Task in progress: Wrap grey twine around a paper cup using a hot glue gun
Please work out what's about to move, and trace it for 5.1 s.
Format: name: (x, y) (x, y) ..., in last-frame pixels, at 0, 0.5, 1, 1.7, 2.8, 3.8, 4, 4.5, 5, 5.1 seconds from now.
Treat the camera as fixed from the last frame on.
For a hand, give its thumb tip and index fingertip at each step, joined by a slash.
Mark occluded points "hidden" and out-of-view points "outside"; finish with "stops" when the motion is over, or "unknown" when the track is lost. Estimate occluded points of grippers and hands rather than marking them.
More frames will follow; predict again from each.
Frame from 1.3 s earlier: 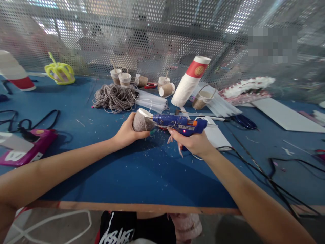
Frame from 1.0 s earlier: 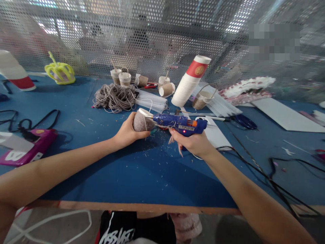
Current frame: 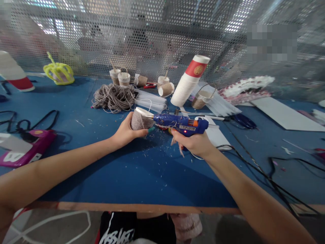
blue hot glue gun: (183, 125) (184, 125) (186, 125) (188, 124) (188, 124) (190, 125) (190, 125) (189, 124) (195, 120) (195, 121)
left hand: (149, 130)/(142, 116) (150, 129)/(144, 116) (147, 127)/(143, 115) (145, 126)/(145, 114) (146, 132)/(145, 118) (139, 130)/(146, 117) (138, 130)/(146, 118) stops
right hand: (169, 132)/(178, 138) (171, 132)/(180, 139) (173, 132)/(181, 140) (174, 133)/(182, 140) (174, 133)/(184, 140) (176, 134)/(188, 141) (177, 134)/(188, 141) (178, 134)/(185, 140) (177, 128)/(190, 140) (175, 128)/(187, 140)

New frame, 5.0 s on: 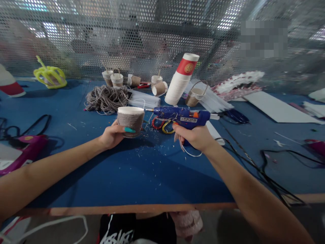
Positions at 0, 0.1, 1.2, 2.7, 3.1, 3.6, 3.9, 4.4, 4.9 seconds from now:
blue hot glue gun: (185, 117) (184, 119) (181, 121) (178, 124) (178, 124) (180, 123) (182, 122) (184, 114) (165, 123)
left hand: (127, 129)/(137, 113) (127, 129)/(137, 117) (128, 129)/(138, 115) (139, 132)/(139, 120) (139, 132)/(139, 119) (136, 130)/(139, 118) (136, 129)/(139, 117) (134, 123)/(137, 114) (137, 125)/(136, 112)
right hand: (169, 126)/(181, 138) (166, 126)/(179, 137) (170, 132)/(178, 136) (167, 132)/(176, 140) (167, 133)/(176, 139) (171, 133)/(178, 139) (172, 132)/(178, 138) (170, 121)/(178, 122) (159, 135)/(164, 110)

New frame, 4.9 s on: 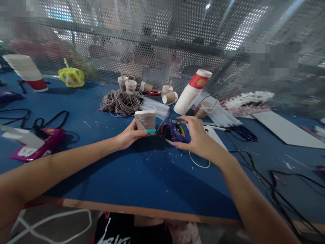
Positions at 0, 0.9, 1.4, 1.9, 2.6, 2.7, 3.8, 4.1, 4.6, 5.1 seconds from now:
twine-wrapped paper cup: (146, 122) (148, 130) (150, 132) (150, 133) (149, 134) (149, 134) (147, 134) stops
grey twine strand: (162, 131) (166, 133) (169, 131) (169, 131) (168, 130) (169, 130) (166, 130) stops
left hand: (149, 131)/(148, 118) (154, 140)/(153, 124) (153, 142)/(149, 117) (145, 122)/(149, 120) (150, 125)/(144, 125) (150, 126)/(144, 125) (150, 126)/(143, 125) (152, 128)/(144, 125) (152, 133)/(148, 122) (149, 129)/(149, 121)
right hand: (168, 142)/(175, 119) (181, 131)/(182, 148) (187, 127)/(182, 140) (187, 124)/(182, 139) (183, 123)/(182, 139) (181, 123)/(181, 139) (176, 125)/(176, 140) (173, 125)/(173, 140) (171, 125)/(171, 140) (168, 128)/(169, 143)

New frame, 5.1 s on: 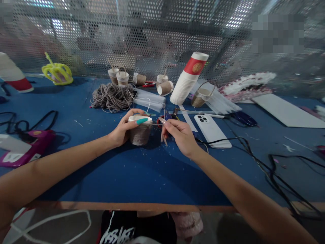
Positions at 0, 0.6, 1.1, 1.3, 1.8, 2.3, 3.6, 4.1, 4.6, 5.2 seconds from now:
grey twine strand: (157, 124) (158, 123) (156, 125) (155, 125) (154, 125) (154, 127) (152, 128) stops
left hand: (141, 122)/(142, 114) (140, 120)/(143, 115) (142, 122)/(139, 119) (143, 123)/(139, 119) (143, 123)/(138, 120) (142, 124)/(138, 120) (138, 124)/(140, 116) (142, 124)/(140, 116) (141, 128)/(141, 117) (141, 129)/(146, 114)
right hand: (161, 120)/(164, 136) (162, 117)/(161, 132) (159, 121)/(156, 134) (160, 121)/(157, 134) (156, 121)/(155, 134) (154, 123)/(157, 137) (151, 127)/(151, 136) (151, 126)/(149, 136) (151, 127)/(150, 137) (152, 129)/(152, 140)

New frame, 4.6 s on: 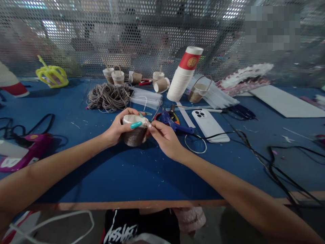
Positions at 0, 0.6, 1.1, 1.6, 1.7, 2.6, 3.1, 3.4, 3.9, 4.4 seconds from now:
left hand: (136, 127)/(137, 116) (137, 128)/(142, 112) (138, 129)/(142, 114) (138, 127)/(142, 114) (138, 127)/(142, 114) (141, 142)/(141, 112) (144, 141)/(138, 111) (144, 139)/(138, 112) (138, 125)/(141, 117) (133, 119)/(142, 114)
right hand: (146, 125)/(147, 135) (147, 127)/(148, 138) (145, 129)/(149, 138) (147, 130)/(148, 135) (147, 130)/(148, 136) (145, 134)/(151, 134) (146, 131)/(149, 131) (147, 130)/(149, 130) (149, 125)/(150, 131) (148, 125)/(152, 129)

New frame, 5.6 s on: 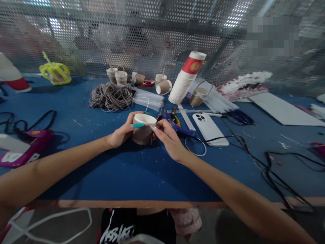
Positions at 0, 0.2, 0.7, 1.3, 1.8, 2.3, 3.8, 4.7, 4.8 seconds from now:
twine-wrapped paper cup: (144, 129) (144, 128) (141, 126) (140, 123) (136, 117) (132, 115) (140, 125) (142, 127) (142, 127)
blue hot glue gun: (172, 124) (172, 124) (172, 124) (172, 124) (172, 124) (175, 126) (193, 116) (181, 125) (181, 125)
grey twine strand: (154, 127) (155, 126) (149, 131) (142, 131) (142, 143) (149, 128) hidden hidden hidden
left hand: (136, 124)/(144, 114) (134, 122)/(144, 114) (146, 132)/(141, 112) (146, 134)/(145, 116) (132, 111)/(136, 112) (132, 112)/(136, 109) (146, 125)/(146, 116) (151, 132)/(146, 119) (152, 132)/(147, 119)
right hand: (151, 126)/(154, 130) (152, 126)/(154, 129) (147, 134)/(152, 132) (148, 143)/(144, 135) (154, 160)/(144, 148) (181, 133)/(180, 120) (173, 121)/(178, 120) (167, 131)/(172, 130) (167, 131)/(173, 131)

